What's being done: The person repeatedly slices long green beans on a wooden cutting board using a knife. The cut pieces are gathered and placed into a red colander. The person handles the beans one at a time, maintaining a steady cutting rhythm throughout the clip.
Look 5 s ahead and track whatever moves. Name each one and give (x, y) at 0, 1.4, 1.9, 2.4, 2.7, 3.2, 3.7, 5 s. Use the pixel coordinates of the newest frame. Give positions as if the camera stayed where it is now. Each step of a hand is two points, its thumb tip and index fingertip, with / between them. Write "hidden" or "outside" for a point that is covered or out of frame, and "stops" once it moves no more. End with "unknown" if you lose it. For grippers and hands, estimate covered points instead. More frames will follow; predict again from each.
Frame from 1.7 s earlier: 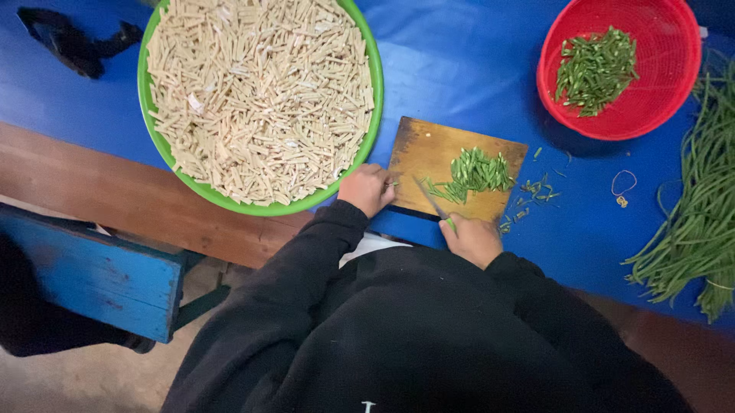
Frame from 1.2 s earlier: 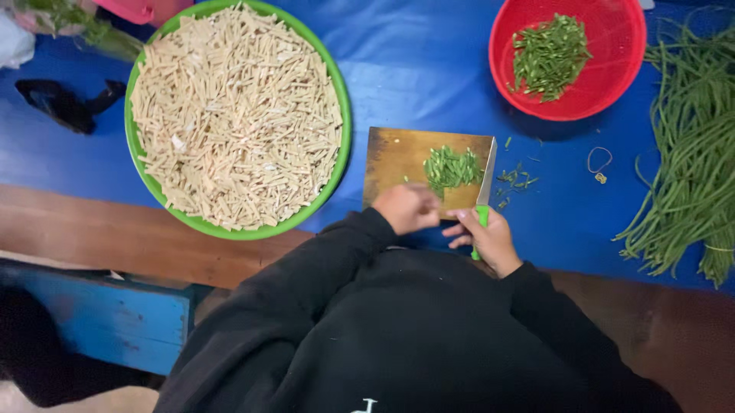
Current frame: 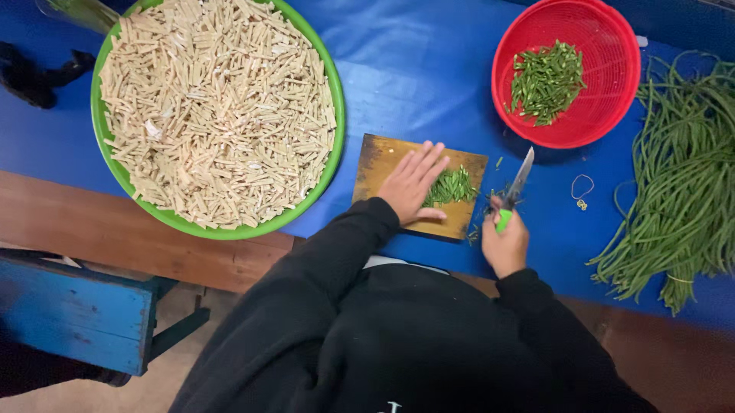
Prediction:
green-handled knife: (514, 193) (657, 60) (569, 119) (462, 200) (421, 254) (508, 231) (478, 249) outside
wooden cutting board: (419, 186) (501, 41) (522, 36) (355, 139) (334, 152) (410, 194) (402, 173) (415, 183)
pile of chopped green beans: (450, 186) (582, 38) (622, 62) hidden hidden hidden hidden hidden
left hand: (447, 217)/(445, 155) (482, 48)/(427, 15) (529, 51)/outside (288, 183)/(280, 147) (262, 208)/(260, 162) (354, 201)/(352, 181) (344, 210)/(334, 176) (617, 289)/(653, 270)
right hand: (490, 214)/(494, 200) (608, 102)/(601, 102) (560, 151)/(558, 147) (468, 225)/(464, 233) (432, 266)/(434, 267) (493, 251)/(487, 255) (472, 264)/(467, 274) (701, 282)/(698, 292)

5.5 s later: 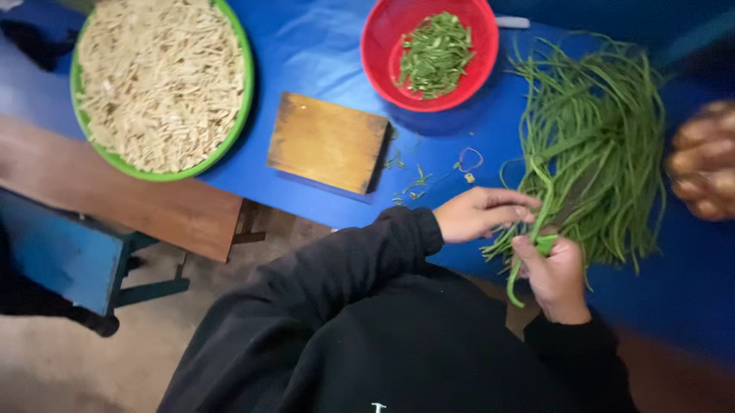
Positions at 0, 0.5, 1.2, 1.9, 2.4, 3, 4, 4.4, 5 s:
green-handled knife: (563, 218) (430, 212) (339, 145) (303, 135) (301, 133) (420, 183) (291, 115) (341, 127) (323, 183)
long green bean: (536, 227) (402, 186) (194, 127) (224, 145) (201, 146) (139, 161) (204, 149) (238, 147) (234, 159)
left hand: (520, 210)/(540, 201) (361, 144)/(385, 146) (256, 134)/(263, 134) (267, 177)/(271, 169) (231, 163)/(243, 160) (194, 156)/(208, 153) (256, 158)/(262, 153) (289, 153)/(295, 149) (303, 159)/(299, 159)
right hand: (516, 237)/(515, 233) (413, 236)/(422, 239) (326, 169)/(327, 179) (283, 172)/(287, 175) (284, 167)/(286, 170) (404, 167)/(406, 183) (275, 154)/(281, 156) (327, 155)/(332, 162) (322, 202)/(334, 212)

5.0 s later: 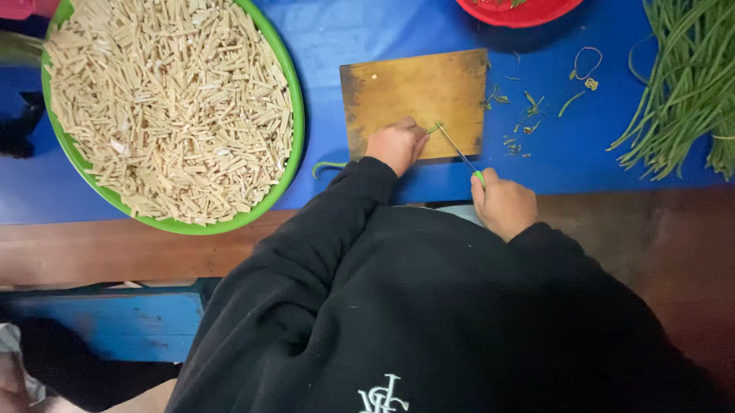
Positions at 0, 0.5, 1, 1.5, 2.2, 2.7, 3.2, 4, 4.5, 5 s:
green-handled knife: (463, 157) (457, 160) (481, 146) (484, 149) (456, 152) (456, 155) (446, 150) (451, 154) (449, 157) (444, 156)
long green bean: (342, 165) (339, 168) (395, 127) (359, 138) (353, 126) (356, 124) (356, 127) (353, 124) (355, 115) (355, 114)
left hand: (426, 138)/(418, 139) (424, 139)/(419, 140) (393, 129)/(391, 126) (429, 128)/(433, 122) (412, 129)/(415, 125) (410, 129)/(417, 124) (408, 133)/(416, 125) (412, 136)/(414, 131) (396, 137)/(401, 130) (395, 137)/(399, 128)
right hand: (474, 178)/(486, 184) (468, 182)/(481, 186) (484, 174)/(484, 179) (483, 165)/(484, 166) (468, 173)/(480, 178) (465, 177)/(477, 181) (457, 173)/(469, 178) (464, 175)/(478, 179) (462, 176)/(476, 179) (457, 176)/(472, 179)

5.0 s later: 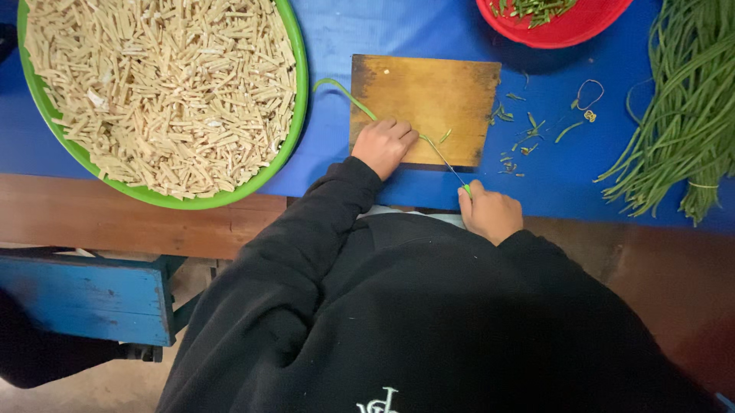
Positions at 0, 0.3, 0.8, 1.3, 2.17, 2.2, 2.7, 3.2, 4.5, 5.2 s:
green-handled knife: (451, 170) (443, 159) (461, 173) (446, 170) (455, 174) (453, 173) (447, 164) (443, 168) (445, 164) (437, 161)
long green bean: (370, 115) (367, 113) (369, 105) (365, 105) (367, 104) (368, 104) (370, 101) (371, 98) (381, 99) (384, 98)
right hand: (462, 192)/(474, 196) (452, 181)/(466, 186) (470, 199)/(478, 204) (459, 191)/(473, 196) (466, 195)/(478, 202) (466, 196)/(478, 203) (456, 186)/(466, 195) (454, 188)/(467, 193) (453, 185)/(466, 192) (442, 177)/(456, 182)

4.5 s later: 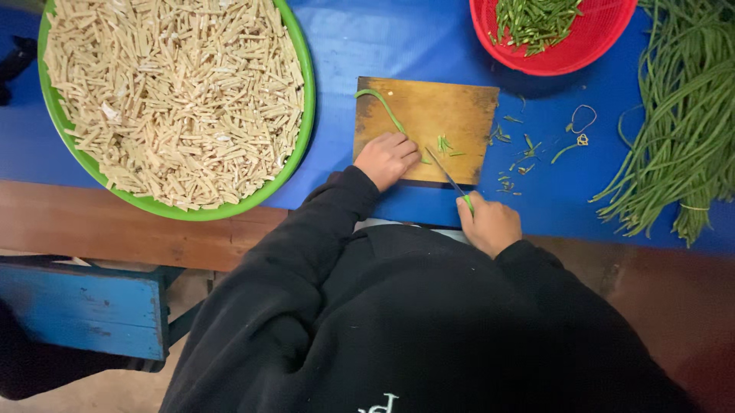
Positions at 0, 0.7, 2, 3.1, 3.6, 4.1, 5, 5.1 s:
long green bean: (393, 118) (395, 117) (371, 134) (370, 126) (374, 132) (369, 136) stops

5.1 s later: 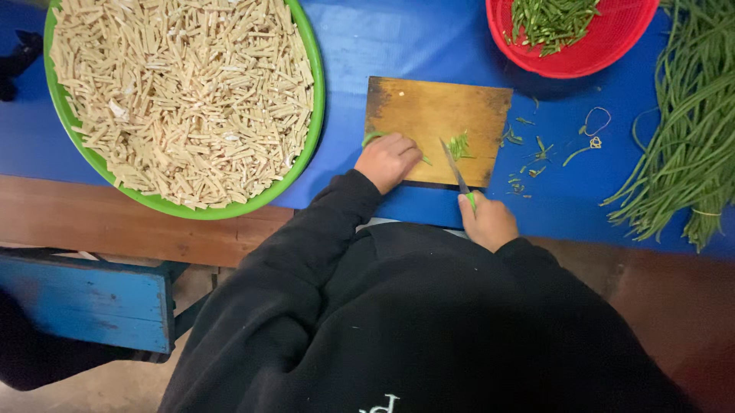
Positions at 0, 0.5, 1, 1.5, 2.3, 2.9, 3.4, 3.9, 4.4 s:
green-handled knife: (461, 179) (454, 185) (443, 172) (450, 178) (454, 183) (446, 178) (453, 177) stops
long green bean: (373, 135) (427, 154) (424, 153) (420, 154) (427, 158) (424, 158) (429, 163) (428, 157) (428, 157)

